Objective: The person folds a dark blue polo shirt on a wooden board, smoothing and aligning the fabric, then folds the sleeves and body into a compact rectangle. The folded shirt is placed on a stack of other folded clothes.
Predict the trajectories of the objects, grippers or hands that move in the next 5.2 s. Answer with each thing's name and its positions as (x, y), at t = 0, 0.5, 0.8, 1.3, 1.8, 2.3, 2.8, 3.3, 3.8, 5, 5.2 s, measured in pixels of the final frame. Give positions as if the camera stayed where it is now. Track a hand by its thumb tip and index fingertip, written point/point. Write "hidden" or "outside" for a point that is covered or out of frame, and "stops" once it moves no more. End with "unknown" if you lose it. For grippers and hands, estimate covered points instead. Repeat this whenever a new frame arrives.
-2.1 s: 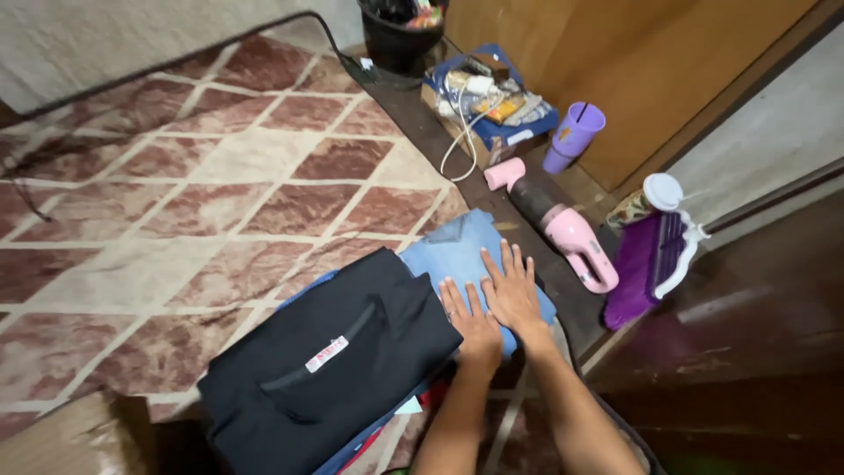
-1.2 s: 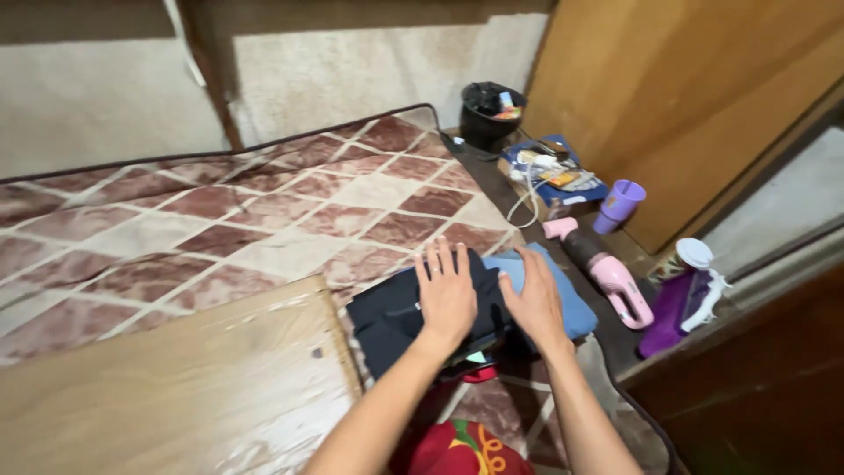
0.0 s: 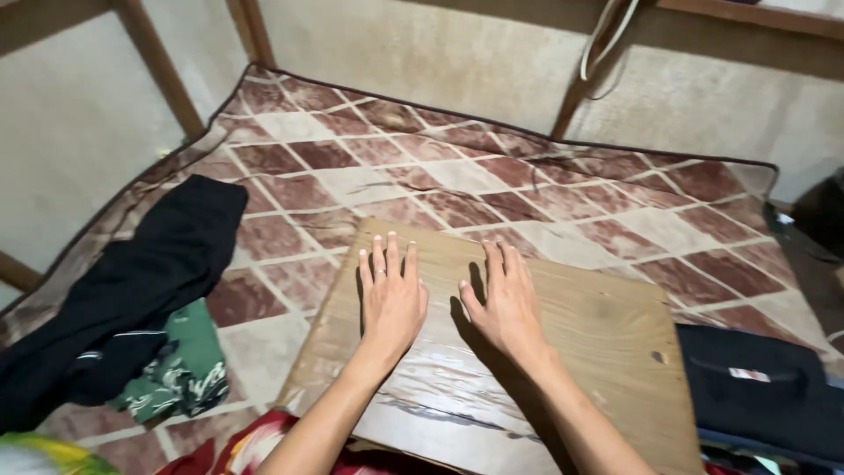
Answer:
dark blue polo shirt with white-striped trim: (113, 365) (113, 365) (113, 365) (113, 365) (94, 341) (83, 293) (413, 238) (560, 312) (552, 345) (574, 257) (574, 246)
left hand: (421, 284)/(409, 245) (295, 291)/(278, 260) (215, 322)/(194, 302) (165, 359)/(104, 355) (124, 324)/(107, 326) (61, 237)/(30, 221) (462, 190)/(424, 120) (548, 271)/(562, 276) (534, 298)/(516, 248) (410, 219)/(429, 182) (364, 158)/(385, 127)
right hand: (464, 285)/(490, 243) (318, 286)/(329, 240) (231, 303)/(230, 257) (174, 350)/(162, 311) (195, 349)/(186, 309) (180, 265)/(164, 230) (518, 187)/(494, 172) (588, 226)/(602, 207) (596, 294)/(611, 265) (796, 247)/(784, 217) (840, 212)/(834, 197)

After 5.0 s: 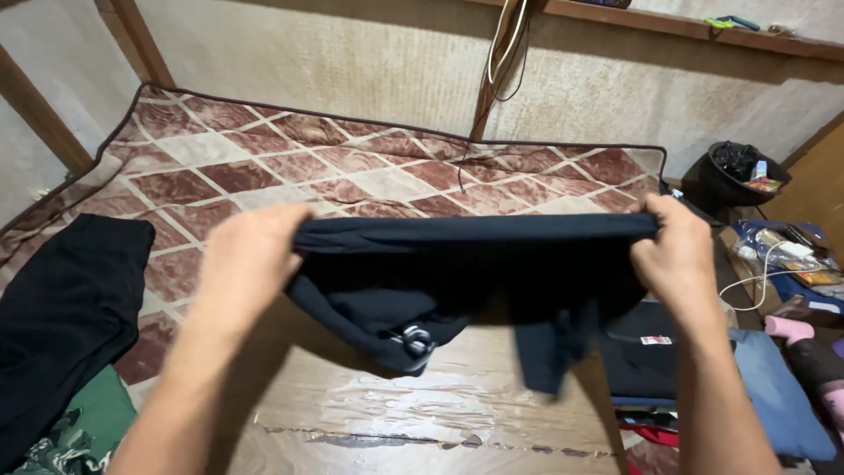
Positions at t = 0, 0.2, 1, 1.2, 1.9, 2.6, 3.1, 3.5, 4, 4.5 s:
dark blue polo shirt with white-striped trim: (462, 270) (457, 261) (433, 286) (442, 229) (414, 353) (421, 230) (421, 355) (428, 352) (436, 334) (434, 318)
left hand: (296, 254)/(309, 214) (234, 197)/(252, 163) (234, 211)/(249, 187) (232, 115)/(245, 78) (226, 436)/(216, 444) (188, 150)/(185, 132) (215, 417)/(239, 414) (310, 257)/(278, 239) (282, 266)/(280, 239) (290, 237)/(299, 201)
right hand: (647, 235)/(634, 210) (671, 202)/(664, 190) (629, 236)/(612, 226) (664, 167)/(647, 134) (621, 444)/(594, 415) (649, 254)/(659, 233) (639, 439)/(620, 410) (517, 430)/(509, 378) (487, 430)/(481, 375) (512, 395)/(509, 375)

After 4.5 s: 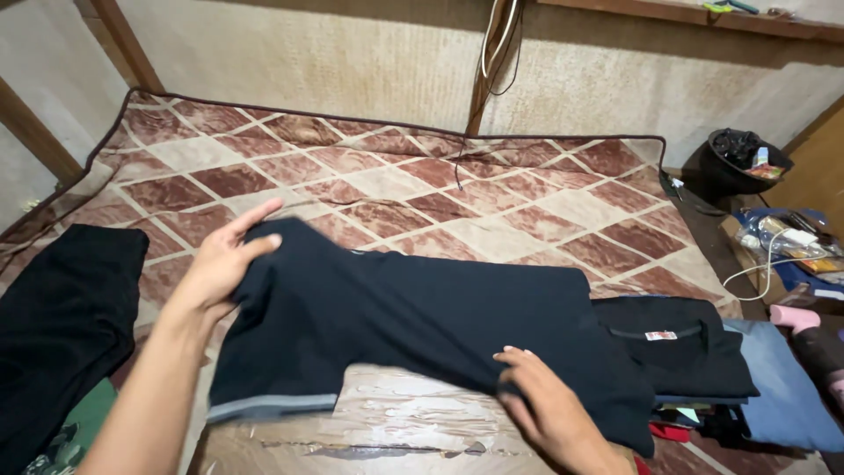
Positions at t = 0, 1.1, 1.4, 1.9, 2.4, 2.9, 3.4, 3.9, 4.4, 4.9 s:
dark blue polo shirt with white-striped trim: (429, 323) (434, 361) (437, 348) (431, 368) (431, 370) (424, 376) (427, 377) (426, 359) (428, 329) (417, 314)
left hand: (278, 246)/(285, 208) (191, 316)/(192, 307) (301, 210)/(277, 209) (305, 248)/(294, 240) (286, 289)/(249, 261) (224, 350)/(205, 342) (249, 410)/(256, 404) (190, 351)/(217, 348) (178, 286)/(219, 269) (134, 283)/(196, 264)
right hand: (512, 398)/(509, 377) (827, 293)/outside (588, 220)/(588, 202) (555, 259)/(558, 254) (585, 300)/(609, 287) (610, 376)/(635, 364) (649, 373)/(646, 382) (682, 350)/(683, 327) (670, 305)/(706, 262) (690, 282)/(710, 250)

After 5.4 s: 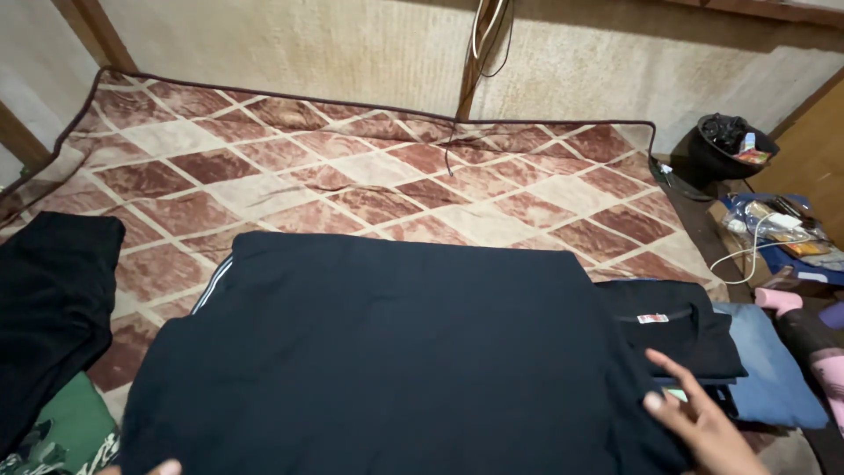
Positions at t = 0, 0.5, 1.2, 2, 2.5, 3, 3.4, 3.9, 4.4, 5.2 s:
dark blue polo shirt with white-striped trim: (402, 363) (394, 360) (401, 355) (407, 323) (402, 319) (409, 315) (410, 318) (406, 317) stops
left hand: (102, 428)/(120, 408) (151, 416)/(143, 364) (170, 453)/(197, 422) (181, 386)/(200, 319) (180, 326)/(194, 319) (201, 297)/(198, 309) (249, 265)/(248, 258) (199, 348)/(159, 333) (159, 328)/(150, 319) (164, 340)/(142, 346)
right hand: (646, 401)/(649, 361) (666, 431)/(657, 393) (660, 402)/(654, 387) (630, 347)/(620, 336) (622, 347)/(607, 335) (631, 342)/(614, 330) (631, 342)/(617, 331) (635, 375)/(627, 359) (650, 368)/(650, 345) (635, 371)/(636, 343)

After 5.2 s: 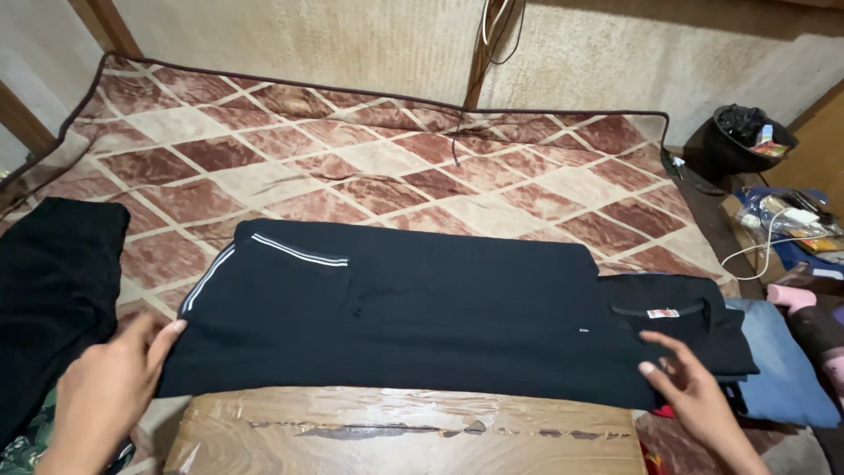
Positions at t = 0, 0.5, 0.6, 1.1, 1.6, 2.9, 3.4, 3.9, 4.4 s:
dark blue polo shirt with white-striped trim: (409, 314) (409, 313) (409, 313) (404, 314) (407, 312) (409, 313) (419, 327) (408, 341) (419, 328)
left hand: (174, 331)/(152, 336) (382, 328)/(369, 276) (353, 327)/(344, 271) (209, 310)/(200, 313) (308, 269)/(303, 244) (214, 331)/(171, 315) (189, 373)/(182, 334) (213, 261)/(197, 255) (297, 208)/(297, 244)
right hand: (644, 369)/(645, 340) (468, 342)/(470, 292) (476, 345)/(477, 293) (558, 337)/(564, 294) (568, 322)/(571, 319) (629, 355)/(617, 347) (696, 365)/(703, 324) (628, 309)/(643, 277) (563, 226)/(565, 250)

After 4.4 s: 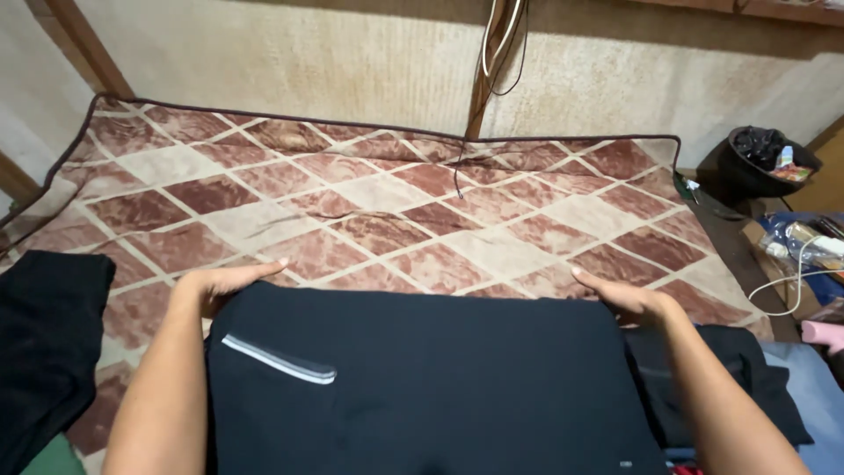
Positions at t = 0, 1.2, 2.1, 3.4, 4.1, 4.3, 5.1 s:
dark blue polo shirt with white-striped trim: (422, 389) (419, 394) (416, 416) (416, 412) (424, 411) (425, 411) (410, 407)
left hand: (286, 265)/(287, 302) (286, 303)/(259, 256) (152, 407)/(176, 342) (213, 287)/(214, 269) (235, 266)/(217, 236) (233, 269)/(234, 257) (311, 348)/(317, 328)
right hand: (575, 274)/(577, 296) (626, 385)/(624, 343) (680, 408)/(676, 376) (590, 321)/(612, 325) (610, 302)/(624, 315) (607, 314)/(637, 334) (510, 367)/(516, 324)

